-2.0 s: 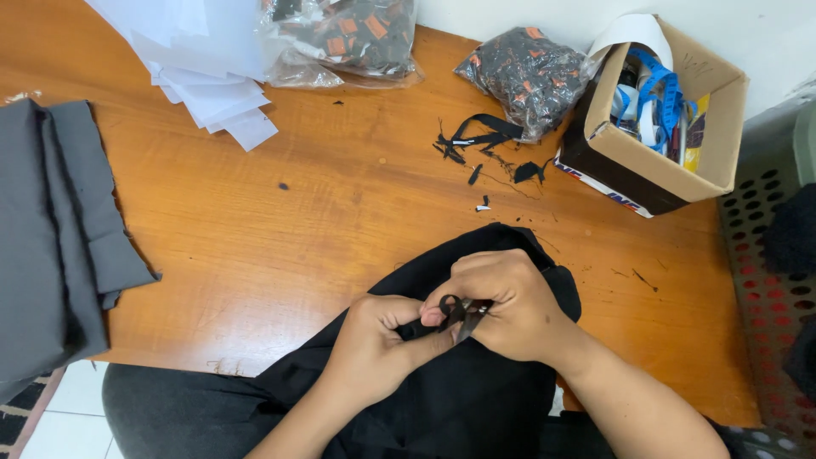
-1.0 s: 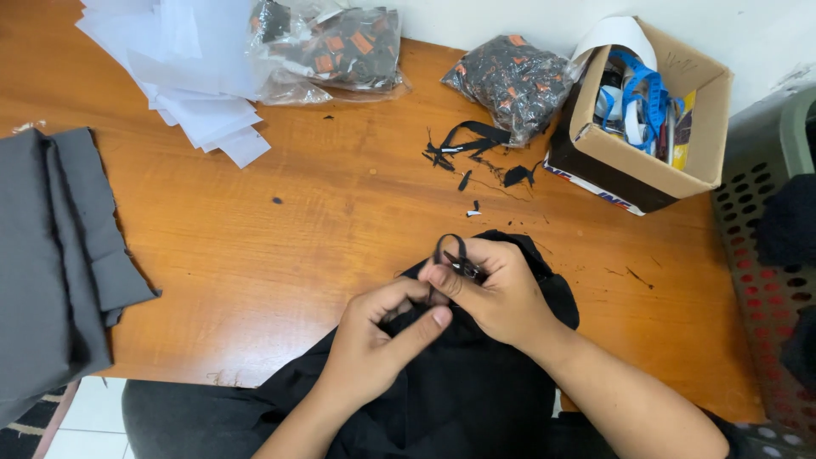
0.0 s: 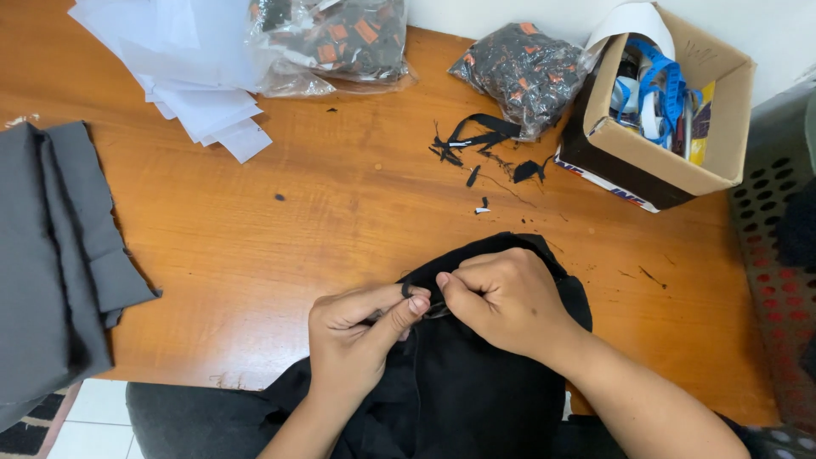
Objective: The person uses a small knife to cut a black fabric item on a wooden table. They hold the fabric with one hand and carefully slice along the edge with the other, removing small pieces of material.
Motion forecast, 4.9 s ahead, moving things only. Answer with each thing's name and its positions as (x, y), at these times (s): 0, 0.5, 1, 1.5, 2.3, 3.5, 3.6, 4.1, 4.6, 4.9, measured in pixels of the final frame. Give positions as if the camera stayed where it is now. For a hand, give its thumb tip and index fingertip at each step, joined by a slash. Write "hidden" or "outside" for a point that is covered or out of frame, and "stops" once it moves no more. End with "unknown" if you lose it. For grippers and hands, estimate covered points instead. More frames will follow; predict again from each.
black garment: (453, 376) (455, 375) (455, 376) (456, 378) (461, 380) (452, 368) (461, 369) (469, 378) (483, 372) (479, 357)
small black thread snips: (440, 310) (439, 310) (436, 314) (430, 309) (426, 317) (530, 224) (549, 225) (504, 279) (621, 264) (605, 244)
thin curved black fabric strip: (407, 291) (404, 292) (398, 292) (392, 284) (436, 334) (309, 195) (312, 165) (381, 112) stops
left hand: (423, 300)/(424, 295) (421, 302)/(423, 295) (419, 301)/(422, 294) (411, 294)/(415, 287) (417, 341)/(441, 331) (266, 226)/(274, 190) (252, 234)/(268, 138) (428, 339)/(425, 302) (398, 320)/(389, 290) (434, 289)/(449, 276)
right hand: (442, 274)/(488, 315) (435, 277)/(487, 314) (436, 279)/(484, 321) (434, 277)/(481, 319) (448, 298)/(462, 314) (554, 210)/(540, 253) (570, 218)/(539, 251) (484, 343)/(472, 300) (538, 264)/(614, 273) (527, 277)/(600, 259)

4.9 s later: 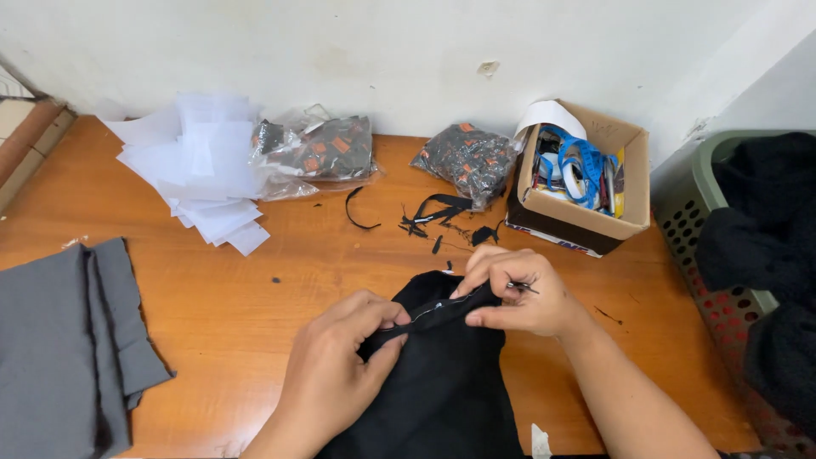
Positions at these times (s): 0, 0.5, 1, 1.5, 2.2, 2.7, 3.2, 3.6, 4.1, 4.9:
black garment: (427, 385) (433, 354) (423, 352) (425, 357) (427, 358) (419, 355) (423, 365) (421, 364) (422, 355) (384, 409)
small black thread snips: (520, 286) (499, 276) (482, 273) (478, 282) (480, 268) (480, 271) (467, 287) (470, 274) (469, 301) (472, 377)
left hand: (395, 337)/(405, 325) (425, 301)/(428, 278) (436, 308)/(446, 299) (439, 320)/(441, 321) (435, 304)/(439, 299) (403, 267)/(412, 268) (409, 272)/(414, 270) (441, 325)/(446, 282) (416, 293)/(418, 299) (339, 454)/(364, 455)
right hand: (467, 319)/(520, 298) (449, 283)/(501, 287) (445, 277)/(486, 286) (439, 295)/(484, 293) (440, 274)/(476, 292) (474, 295)/(477, 290) (431, 299)/(430, 297) (442, 278)/(443, 285) (434, 304)/(441, 296) (462, 323)/(453, 334)

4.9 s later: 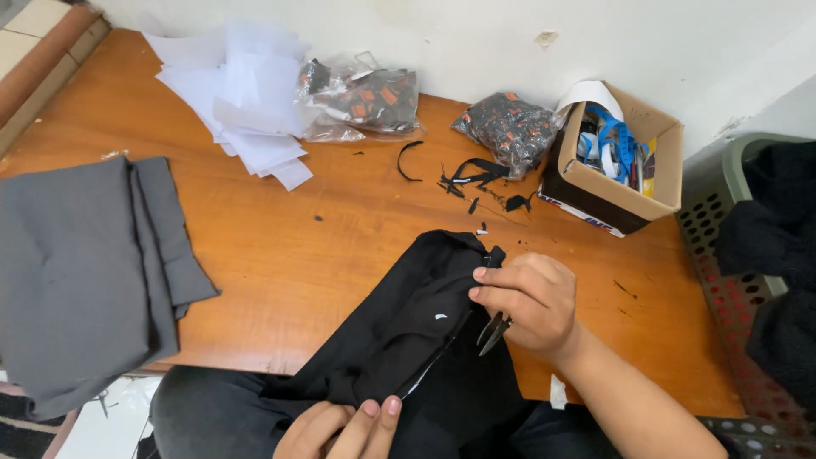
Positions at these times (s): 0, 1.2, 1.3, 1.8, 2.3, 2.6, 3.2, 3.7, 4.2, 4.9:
black garment: (414, 357) outside outside outside outside outside outside outside outside outside
small black thread snips: (493, 330) outside outside (610, 447) outside (548, 445) (592, 457) (590, 451) (560, 450) (545, 431)
left hand: (370, 401)/(395, 400) (459, 441)/(445, 458) (448, 456)/outside outside outside outside outside outside outside outside
right hand: (485, 282)/(475, 292) (524, 458)/outside (514, 440)/(503, 444) (611, 415)/(571, 424) (542, 444)/(544, 458) (526, 428)/outside (561, 431)/(543, 436) (555, 430)/(542, 432) outside/(550, 432) (559, 456)/(537, 424)

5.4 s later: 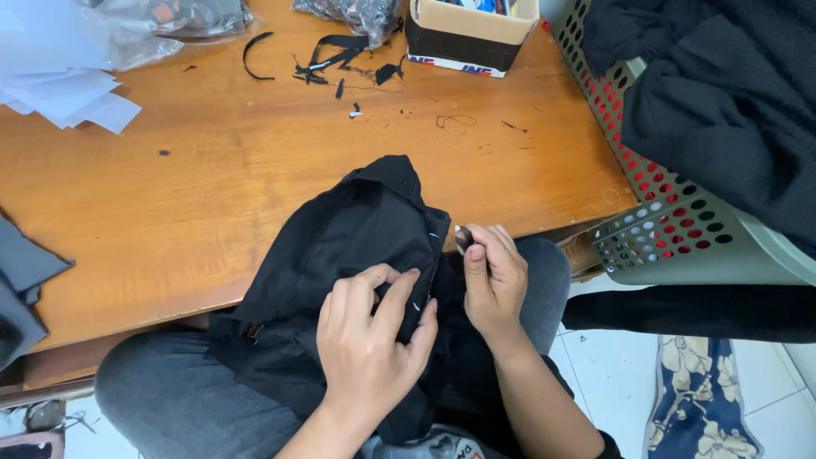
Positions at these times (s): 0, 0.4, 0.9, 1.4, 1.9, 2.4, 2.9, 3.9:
small black thread snips: (464, 240) (474, 239) (478, 227) (472, 241) (441, 238) (435, 236) (446, 241) (461, 258)
left hand: (426, 295)/(414, 274) (409, 294)/(411, 280) (398, 292)/(403, 281) (396, 294)/(401, 281) (394, 295)/(401, 281) (395, 293)/(400, 280) (395, 296)/(400, 282) (417, 279)/(414, 259)
right hand: (473, 247)/(455, 236) (484, 248)/(450, 232) (456, 215)/(452, 224) (448, 227)/(446, 231) (442, 248)/(437, 240) (435, 242)/(430, 239) (444, 246)/(437, 248) (440, 253)/(429, 256)

